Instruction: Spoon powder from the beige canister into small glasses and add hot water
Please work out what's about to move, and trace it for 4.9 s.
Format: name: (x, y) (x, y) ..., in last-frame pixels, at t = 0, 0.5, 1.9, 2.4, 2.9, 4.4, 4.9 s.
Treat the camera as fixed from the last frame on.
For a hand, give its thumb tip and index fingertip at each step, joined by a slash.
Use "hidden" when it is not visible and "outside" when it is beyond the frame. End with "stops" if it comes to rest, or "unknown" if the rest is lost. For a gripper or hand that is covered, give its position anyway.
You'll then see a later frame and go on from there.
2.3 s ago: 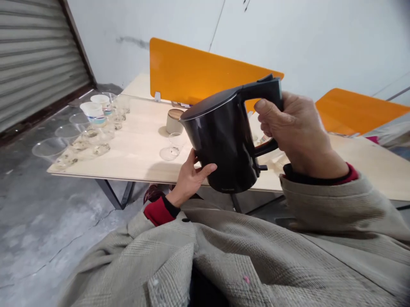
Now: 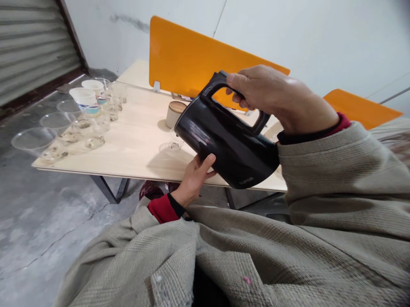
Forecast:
black electric kettle: (224, 139) (226, 139) (226, 137) (236, 133) (224, 100) (218, 101) (220, 99)
left hand: (217, 152)/(216, 150) (218, 151)/(217, 151) (218, 152)/(216, 149) (220, 156)/(209, 140) (161, 142)/(154, 135) (163, 144)/(158, 138) (162, 145)/(158, 138)

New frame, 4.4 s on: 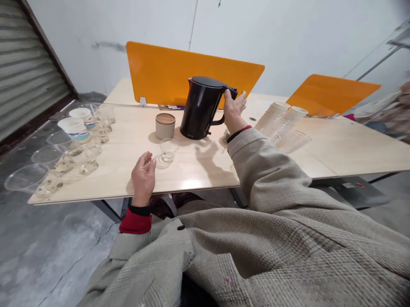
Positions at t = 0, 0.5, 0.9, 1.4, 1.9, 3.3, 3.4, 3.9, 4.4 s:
left hand: (155, 159)/(150, 153) (154, 159)/(150, 153) (154, 159)/(150, 152) (154, 160)/(149, 152) (154, 159)/(149, 153) (170, 166)/(154, 150) stops
right hand: (226, 88)/(233, 88) (240, 49)/(261, 51) (316, 84)/(325, 31) (239, 163)/(259, 156) (244, 161)/(258, 156) (175, 164)/(184, 149) (174, 164)/(184, 149) unknown

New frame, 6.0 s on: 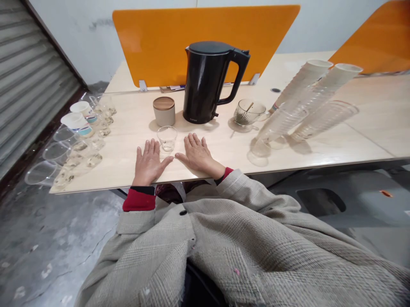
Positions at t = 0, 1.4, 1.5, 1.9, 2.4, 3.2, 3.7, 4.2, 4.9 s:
long golden spoon: (247, 110) (247, 110) (247, 110) (247, 110) (247, 110) (247, 110) (251, 107) (254, 105) (194, 117)

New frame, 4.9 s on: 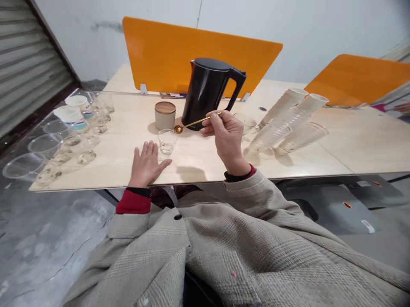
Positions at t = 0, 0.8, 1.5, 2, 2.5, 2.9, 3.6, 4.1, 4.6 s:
long golden spoon: (197, 122) (172, 134) (174, 134) (179, 130) (220, 124) (240, 121) stops
right hand: (212, 110)/(205, 117) (172, 126)/(175, 136) (173, 127)/(174, 136) (188, 120)/(185, 127) unknown

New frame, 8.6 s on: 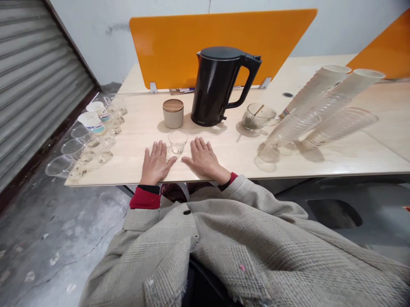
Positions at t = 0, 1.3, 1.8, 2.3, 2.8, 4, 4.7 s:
small clear plastic cup: (177, 142) (177, 142) (177, 142) (177, 142) (177, 142) (125, 159) (90, 173)

